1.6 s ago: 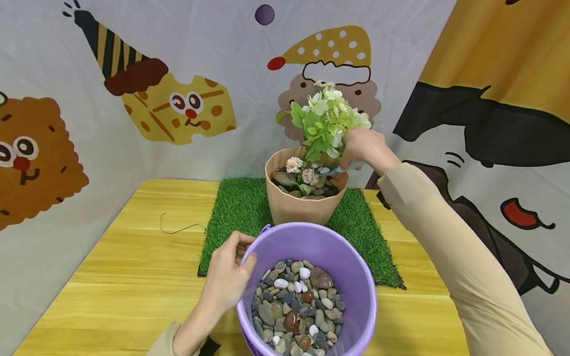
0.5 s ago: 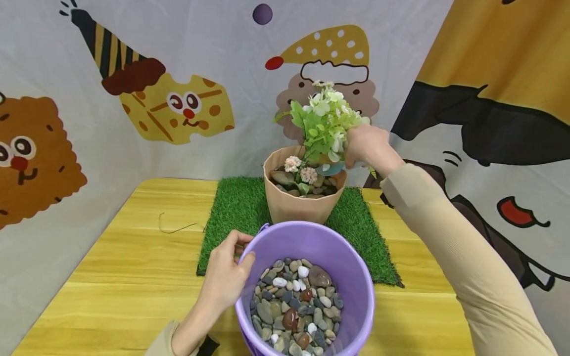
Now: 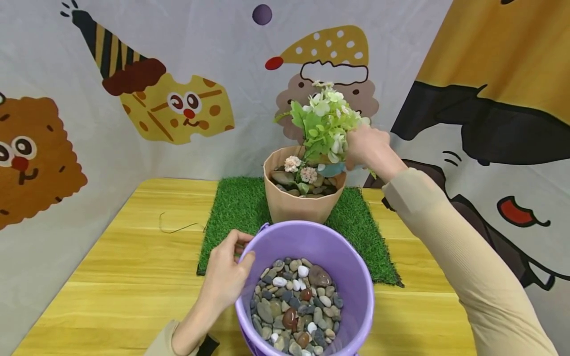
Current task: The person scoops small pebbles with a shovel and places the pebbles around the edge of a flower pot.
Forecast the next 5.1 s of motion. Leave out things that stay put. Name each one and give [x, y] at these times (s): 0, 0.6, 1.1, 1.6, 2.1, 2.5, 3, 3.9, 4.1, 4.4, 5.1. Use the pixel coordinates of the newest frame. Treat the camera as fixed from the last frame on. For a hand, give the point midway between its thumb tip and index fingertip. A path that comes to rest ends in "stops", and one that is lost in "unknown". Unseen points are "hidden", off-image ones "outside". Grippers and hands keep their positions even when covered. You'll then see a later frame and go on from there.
light blue shovel: [333, 170] [334, 169] [344, 176] [342, 209] [327, 241] [316, 285] [313, 300] [300, 309] [299, 309] [297, 308] [288, 305]
small scoop of glossy brown and gray pebbles: [289, 319] [289, 319] [289, 319] [289, 319] [289, 319] [289, 319] [289, 319] [277, 316] [275, 319] [270, 318] [268, 315]
right hand: [356, 162] [358, 161] [374, 183] [377, 225] [364, 254] [353, 278] [338, 286] [328, 293] [326, 295] [328, 291] [315, 288]

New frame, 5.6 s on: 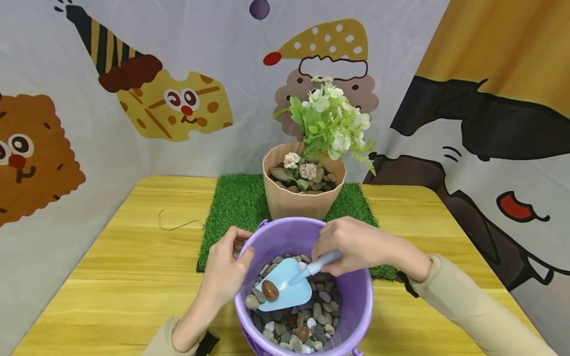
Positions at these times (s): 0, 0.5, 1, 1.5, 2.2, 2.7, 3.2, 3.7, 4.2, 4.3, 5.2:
light blue shovel: [290, 283] [297, 276] [310, 251] [315, 207] [306, 175] [296, 170] [289, 166] [295, 165] [305, 176] [307, 181] [320, 260]
small scoop of glossy brown and gray pebbles: [269, 291] [275, 283] [289, 253] [295, 202] [292, 168] [286, 164] hidden hidden hidden hidden hidden
right hand: [321, 270] [332, 264] [345, 244] [347, 210] [330, 180] [321, 168] [312, 158] [320, 161] [333, 183] [335, 187] [355, 256]

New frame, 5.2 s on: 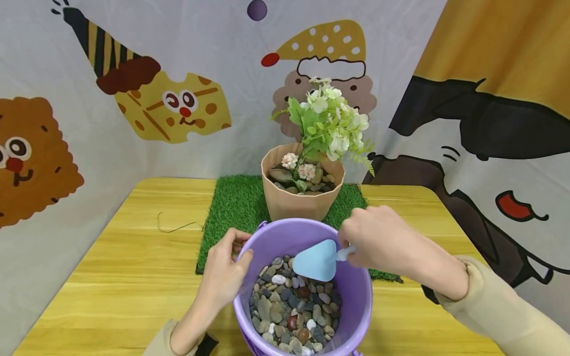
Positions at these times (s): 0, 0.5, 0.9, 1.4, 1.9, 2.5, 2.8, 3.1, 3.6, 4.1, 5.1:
light blue shovel: [319, 261] [307, 275] [302, 277] [300, 281] [297, 283] [289, 275] [295, 276] [296, 281] [284, 285] [282, 281] [310, 224]
small scoop of white and gray pebbles: [278, 279] [278, 279] [278, 279] [278, 279] [278, 279] [278, 279] [280, 282] [277, 286] [256, 296] [254, 292] [282, 221]
right hand: [354, 257] [333, 267] [325, 267] [322, 272] [321, 284] [308, 285] [318, 272] [324, 273] [314, 271] [314, 268] [346, 220]

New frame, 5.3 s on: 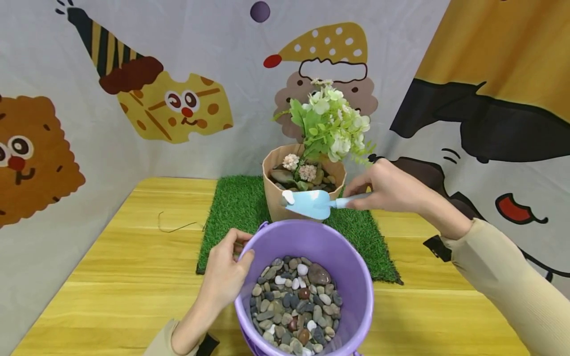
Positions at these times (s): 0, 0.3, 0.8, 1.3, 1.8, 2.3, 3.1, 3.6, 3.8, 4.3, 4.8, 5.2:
light blue shovel: [313, 205] [310, 184] [305, 179] [297, 173] [294, 172] [294, 171] [293, 170] [299, 174] [305, 180] [311, 222] [300, 277] [293, 292]
small scoop of white and gray pebbles: [288, 198] [290, 175] [288, 172] [285, 169] [284, 168] [285, 169] [283, 165] stops
right hand: [347, 205] [337, 189] [326, 183] [320, 166] [312, 162] [312, 159] [311, 159] [324, 166] [335, 180] [347, 226] [336, 274] [328, 291]

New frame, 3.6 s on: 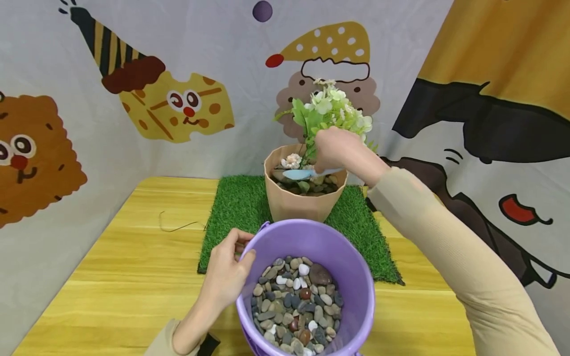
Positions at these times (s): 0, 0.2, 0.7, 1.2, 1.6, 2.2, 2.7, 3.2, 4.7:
light blue shovel: [300, 174] [306, 181] [312, 222] [301, 278] [294, 293] [291, 295] [296, 294] stops
right hand: [326, 167] [336, 181] [348, 227] [338, 276] [329, 292] [324, 293] [348, 249] [348, 237] [343, 175]

